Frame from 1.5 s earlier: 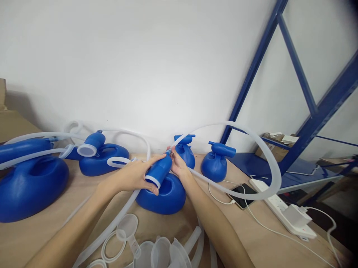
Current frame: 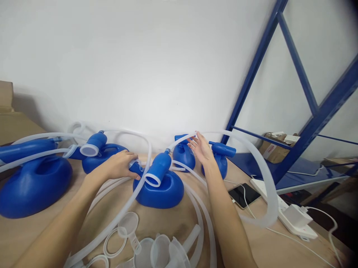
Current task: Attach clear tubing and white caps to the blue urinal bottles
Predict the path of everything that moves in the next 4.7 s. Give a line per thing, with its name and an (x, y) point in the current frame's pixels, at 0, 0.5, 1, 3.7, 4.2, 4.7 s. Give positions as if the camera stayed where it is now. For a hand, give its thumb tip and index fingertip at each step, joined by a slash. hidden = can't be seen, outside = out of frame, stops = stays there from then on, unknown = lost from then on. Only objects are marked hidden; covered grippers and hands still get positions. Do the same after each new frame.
blue urinal bottle: (159, 191) (145, 149) (143, 152) (150, 157) stops
blue funnel receiver: (159, 168) (136, 127) (149, 137) (150, 140) stops
clear corrugated tube: (260, 160) (197, 91) (200, 123) stops
blue urinal bottle: (183, 157) (183, 157) (183, 157) (199, 180) (194, 183) (194, 182)
blue funnel receiver: (182, 139) (182, 139) (182, 139) (191, 152) (188, 153) (187, 153)
clear round lid with tab: (129, 223) (129, 223) (129, 223) (123, 220) (135, 219) (138, 208)
left hand: (141, 176)/(138, 161) (124, 140)/(113, 145) (132, 144)/(123, 139) (104, 257)/(118, 237) (114, 233)/(124, 225) unknown
right hand: (195, 132)/(196, 134) (189, 155)/(187, 147) (188, 152)/(191, 147) (193, 153)/(198, 143) (190, 153)/(194, 144) (190, 154)/(194, 144)

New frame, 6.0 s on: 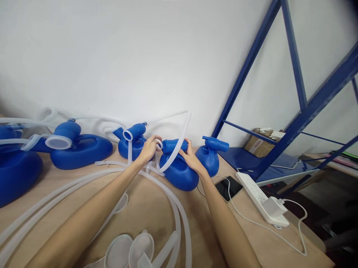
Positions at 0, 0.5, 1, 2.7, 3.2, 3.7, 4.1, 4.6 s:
blue urinal bottle: (180, 173) (181, 173) (181, 174) (181, 175) (179, 176) (179, 176) (176, 180) (175, 181)
blue funnel receiver: (174, 146) (177, 146) (176, 146) (176, 149) (176, 150) (176, 150) (172, 156) (172, 155)
white plastic ring: (159, 144) (165, 145) (164, 146) (168, 152) (167, 152) (166, 152) (164, 160) (164, 160)
white plastic ring: outside outside outside outside (98, 210) (134, 168) (149, 150) hidden
left hand: (159, 142)/(162, 139) (166, 142)/(170, 138) (166, 143)/(170, 137) (140, 159)/(132, 165) unknown
right hand: (178, 148)/(182, 138) (178, 147)/(182, 138) (178, 147)/(181, 139) (178, 149)/(181, 139) (178, 150)/(182, 140) (178, 151)/(181, 141) (176, 155)/(176, 144) (176, 155)/(175, 144)

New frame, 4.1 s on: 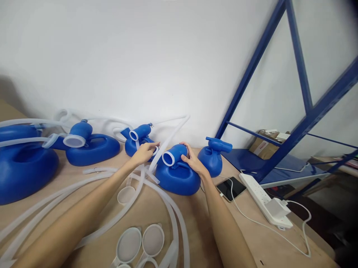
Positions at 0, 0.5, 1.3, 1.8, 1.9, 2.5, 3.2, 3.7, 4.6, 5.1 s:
clear tube with white cap: (84, 182) (84, 182) (84, 182) (84, 182) (84, 182) (84, 182) (84, 182) (84, 182) (76, 186) (74, 173)
left hand: (156, 148)/(162, 146) (158, 146)/(164, 150) (156, 149)/(165, 152) (158, 149)/(166, 150) (157, 149)/(165, 151) (160, 157)/(165, 150) (161, 152)/(164, 147) (145, 144)/(151, 147) (134, 167)/(136, 164) (128, 155)/(127, 156)

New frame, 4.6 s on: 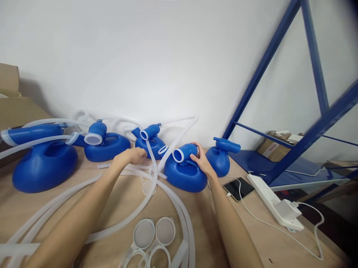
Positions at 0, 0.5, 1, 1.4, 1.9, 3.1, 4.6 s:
white plastic ring: (178, 156) (177, 156) (179, 155) (179, 156) (180, 158) (179, 161) (183, 162)
clear tube with white cap: (98, 180) (94, 169) (113, 158) (115, 167) (117, 166) (113, 170) (112, 161)
left hand: (145, 165)/(146, 163) (140, 154)/(138, 155) (125, 128)/(124, 134) (145, 139)/(146, 137) (151, 141)/(152, 136) (167, 156)/(167, 148) (173, 160)/(176, 151)

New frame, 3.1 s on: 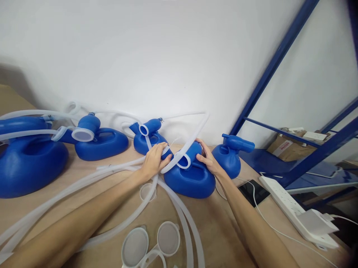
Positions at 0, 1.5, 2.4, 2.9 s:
clear tube with white cap: (106, 170) (105, 160) (103, 163) (99, 164)
left hand: (170, 154)/(169, 145) (176, 160)/(180, 150) (177, 160)/(174, 161) (177, 160)/(175, 159)

